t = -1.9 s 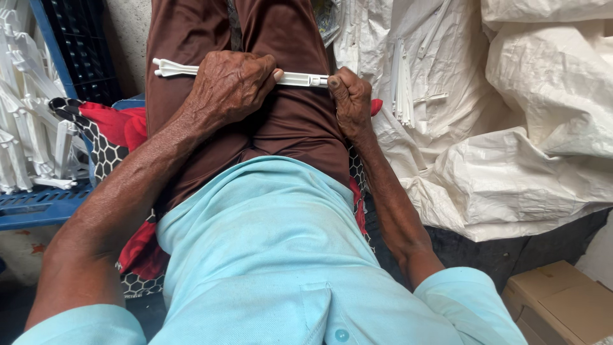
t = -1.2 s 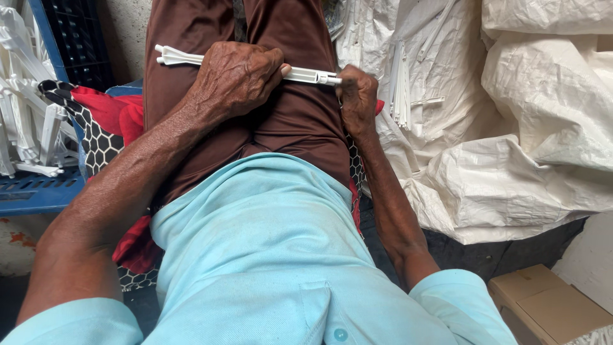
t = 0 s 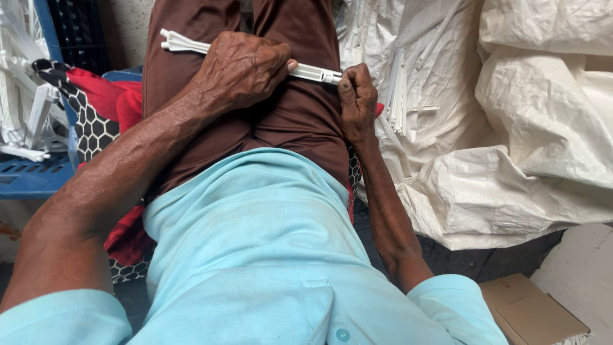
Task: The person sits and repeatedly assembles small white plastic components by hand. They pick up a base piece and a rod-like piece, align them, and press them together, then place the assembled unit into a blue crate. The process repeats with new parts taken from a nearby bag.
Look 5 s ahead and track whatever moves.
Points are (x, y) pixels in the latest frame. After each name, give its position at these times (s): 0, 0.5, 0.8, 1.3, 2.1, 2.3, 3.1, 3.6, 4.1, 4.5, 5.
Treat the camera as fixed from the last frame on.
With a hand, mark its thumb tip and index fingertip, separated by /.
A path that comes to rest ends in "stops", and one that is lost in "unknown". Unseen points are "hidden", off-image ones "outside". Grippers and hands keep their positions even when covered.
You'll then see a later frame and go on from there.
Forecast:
white plastic rod assembly: (252, 59) (249, 59) (246, 57) (247, 57) (245, 56) (246, 57) (244, 55) (243, 57) (244, 57) (242, 55) (237, 53)
right hand: (346, 80)/(345, 91) (350, 79)/(346, 89) (347, 69)/(345, 92) (346, 69)/(344, 92) (343, 72)/(342, 88) (346, 62)/(343, 86) (340, 71)/(342, 85) (340, 71)/(342, 87) (343, 69)/(342, 88) (341, 59)/(345, 90) (339, 59)/(341, 87)

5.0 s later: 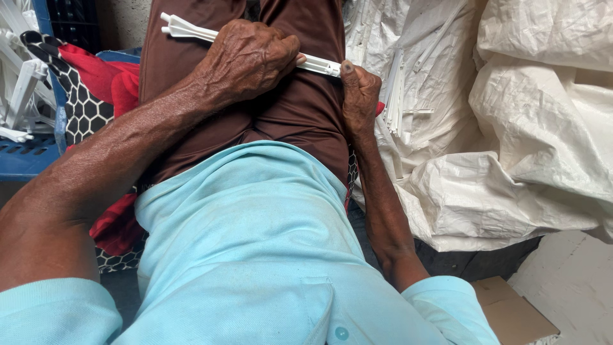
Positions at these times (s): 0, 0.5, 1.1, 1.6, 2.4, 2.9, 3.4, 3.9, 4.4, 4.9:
white plastic rod assembly: (253, 48) (179, 19) hidden hidden hidden hidden hidden hidden hidden hidden
bundle of long white plastic pieces: (395, 93) (395, 93) (395, 93) (395, 93) (395, 93) (395, 93) (395, 93) (395, 93) (390, 133) (388, 128)
small white plastic pins: hidden hidden hidden (294, 6) (294, 6) (299, 6) (297, 14) (411, 99) hidden hidden
left hand: (303, 60)/(279, 58) (220, 24)/(189, 10) outside outside outside outside outside outside outside outside
right hand: (350, 65)/(349, 93) (368, 94)/(359, 98) (377, 65)/(372, 66) (353, 52)/(346, 53) (305, 32)/(299, 29) (292, 17)/(293, 7) (295, 0)/outside (412, 96)/(407, 95) (385, 132)/(394, 137) (383, 131)/(389, 134)

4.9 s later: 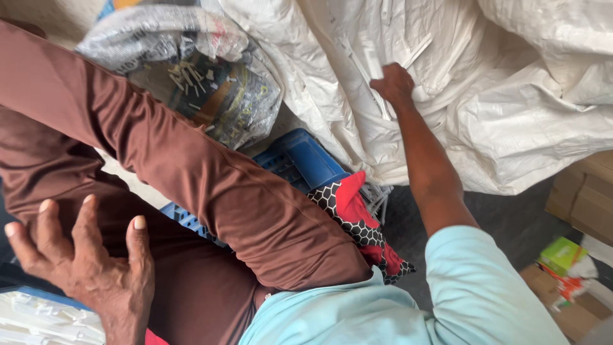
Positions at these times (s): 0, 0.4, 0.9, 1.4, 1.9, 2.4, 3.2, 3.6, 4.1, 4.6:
bundle of long white plastic pieces: (377, 69) (445, 91) outside outside outside outside outside (172, 320) (178, 317) (178, 311)
small white plastic pins: hidden hidden hidden hidden hidden hidden (241, 271) (297, 236) (290, 258) (257, 258)
left hand: (136, 221)/(92, 213) (146, 264)/(89, 253) outside outside outside outside (188, 344)/outside (193, 313)/(173, 323) (200, 314)/(183, 317) (204, 307)/(189, 309)
right hand: (374, 83)/(383, 78) (421, 94)/(424, 98) outside outside outside outside (255, 298)/(243, 289) (305, 266)/(297, 241) (299, 290)/(287, 272) (262, 283)/(262, 275)

